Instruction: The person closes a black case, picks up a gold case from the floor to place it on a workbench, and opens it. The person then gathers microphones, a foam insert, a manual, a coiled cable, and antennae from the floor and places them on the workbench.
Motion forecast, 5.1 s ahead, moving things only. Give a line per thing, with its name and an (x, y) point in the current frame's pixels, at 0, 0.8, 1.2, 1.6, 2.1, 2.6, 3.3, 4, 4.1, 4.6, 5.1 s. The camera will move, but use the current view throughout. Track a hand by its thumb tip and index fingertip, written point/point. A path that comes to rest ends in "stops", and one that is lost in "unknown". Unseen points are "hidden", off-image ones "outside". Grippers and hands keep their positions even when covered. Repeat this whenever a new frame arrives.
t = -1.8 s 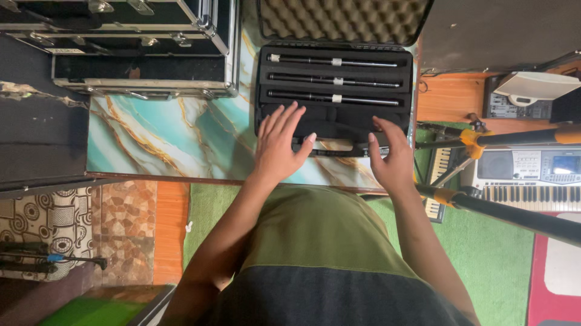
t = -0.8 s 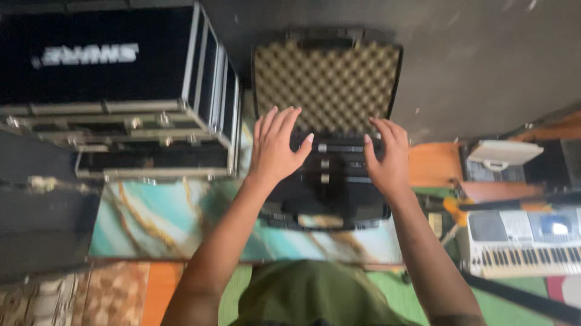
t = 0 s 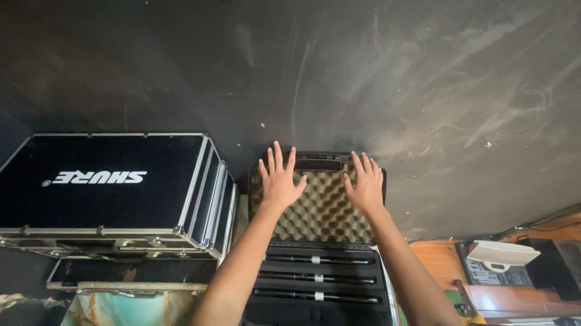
black plastic microphone case with red-lettered label: (318, 246) (317, 253) (316, 273) (316, 297) (322, 288) (320, 288) (321, 293) (320, 301) stops
left hand: (304, 178)/(292, 148) (301, 173)/(293, 161) (292, 232)/(288, 223) (281, 324)/(279, 296) outside outside outside outside outside outside outside
right hand: (346, 176)/(355, 152) (354, 178)/(362, 165) (371, 234)/(374, 224) (367, 323)/(373, 305) outside outside outside outside outside outside outside

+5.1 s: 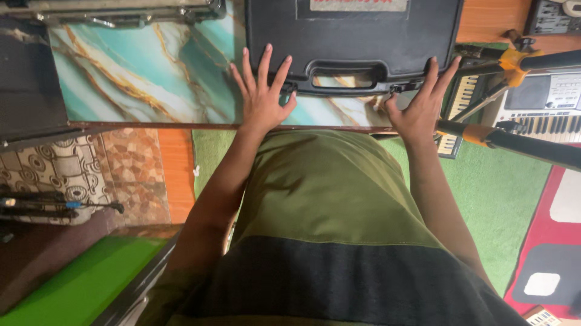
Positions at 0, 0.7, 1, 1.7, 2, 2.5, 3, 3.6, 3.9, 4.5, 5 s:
black plastic microphone case with red-lettered label: (351, 36) (353, 38) (354, 39) (354, 33) (353, 29) (350, 25) (339, 24) (337, 29) outside outside (316, 14)
left hand: (291, 94)/(288, 60) (292, 92)/(295, 61) (300, 97)/(292, 64) (282, 76)/(275, 61) (275, 75)/(249, 43) (264, 73)/(243, 44) (226, 71)/(214, 44) (189, 6)/outside outside outside (408, 27)/outside
right hand: (395, 97)/(436, 62) (397, 94)/(431, 58) (389, 96)/(432, 64) (407, 91)/(432, 65) (430, 77)/(454, 56) (427, 73)/(455, 51) (449, 57)/(472, 30) outside outside outside outside

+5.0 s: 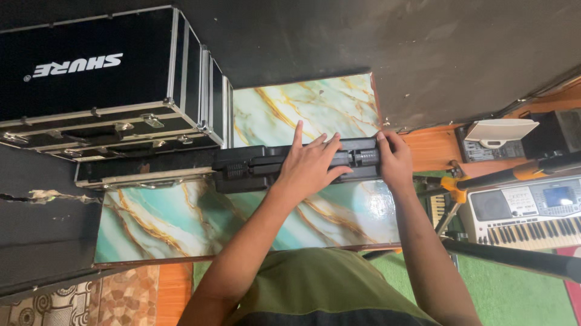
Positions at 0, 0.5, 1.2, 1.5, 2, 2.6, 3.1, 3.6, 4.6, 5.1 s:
black plastic microphone case with red-lettered label: (298, 165) (298, 165) (300, 163) (298, 159) (286, 158) (293, 156) (294, 158) (296, 155) (297, 159) (296, 161)
left hand: (350, 172)/(342, 146) (350, 168)/(339, 147) (352, 168)/(341, 143) (339, 169)/(327, 133) (246, 167)/(244, 146) (250, 167)/(247, 146) (246, 170)/(246, 150) (250, 169)/(250, 148) (251, 165)/(251, 145) (248, 152)/(248, 144)
right hand: (380, 135)/(376, 138) (363, 167)/(361, 142) (361, 167)/(356, 144) (355, 163)/(353, 142) (336, 163)/(339, 131) (269, 167)/(267, 142) (271, 169)/(270, 145) (269, 168)/(268, 143) (264, 167)/(265, 142) (342, 149)/(347, 130)

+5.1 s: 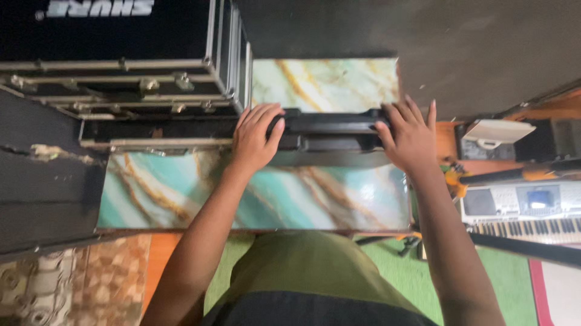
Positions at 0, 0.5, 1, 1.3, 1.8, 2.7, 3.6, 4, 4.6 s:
black plastic microphone case with red-lettered label: (330, 134) (338, 124) (340, 139) (338, 152) (330, 171) (331, 163) (256, 218) (156, 282) (14, 257)
left hand: (281, 121)/(281, 112) (266, 98)/(273, 90) (262, 117)/(261, 113) (251, 134)/(260, 130) (256, 175)/(256, 161) (253, 186)/(247, 155) outside/(115, 274) outside outside
right hand: (379, 124)/(385, 105) (419, 102)/(406, 92) (424, 116)/(420, 114) (433, 131)/(407, 134) (409, 170)/(392, 171) (410, 183)/(409, 158) (400, 202)/(383, 162) (283, 238)/(267, 189) (140, 232)/(136, 169)

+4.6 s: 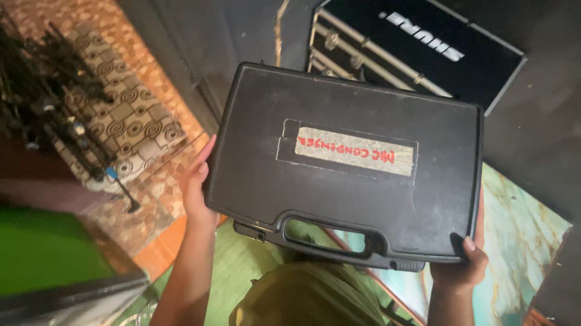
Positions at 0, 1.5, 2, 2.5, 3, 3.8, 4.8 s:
black plastic microphone case with red-lettered label: (349, 163) outside outside outside outside stops
left hand: (204, 167)/(214, 138) outside outside outside outside (365, 42)/(399, 28) (239, 309)/(270, 322)
right hand: (465, 240)/(474, 188) outside (489, 5)/outside (490, 5)/outside (502, 4)/outside (420, 159)/(457, 153) outside

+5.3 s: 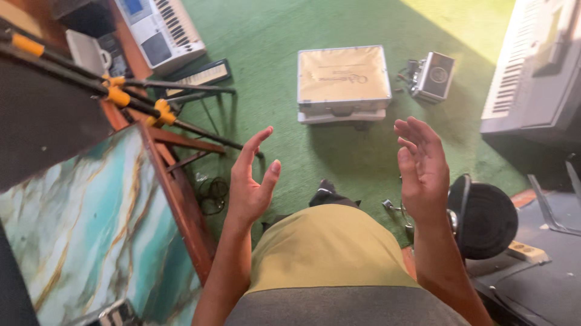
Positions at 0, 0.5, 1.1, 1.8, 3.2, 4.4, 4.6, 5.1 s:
gold case with aluminium trim: (343, 78) (343, 78) (343, 78) (343, 78) (343, 78) (363, 42) (363, 40) (365, 47)
left hand: (277, 164)/(267, 130) (323, 112)/(320, 83) (337, 71)/(344, 42) (343, 48)/(345, 20) (320, 51)/(316, 46) (320, 76)/(317, 80) (322, 76)/(317, 77) (309, 87)/(304, 86)
right hand: (402, 149)/(413, 119) (457, 123)/(472, 99) (457, 112)/(477, 93) (466, 97)/(483, 82) (448, 37)/(452, 27) (413, 60)/(415, 65) (415, 59)/(417, 64) (437, 75)/(436, 77)

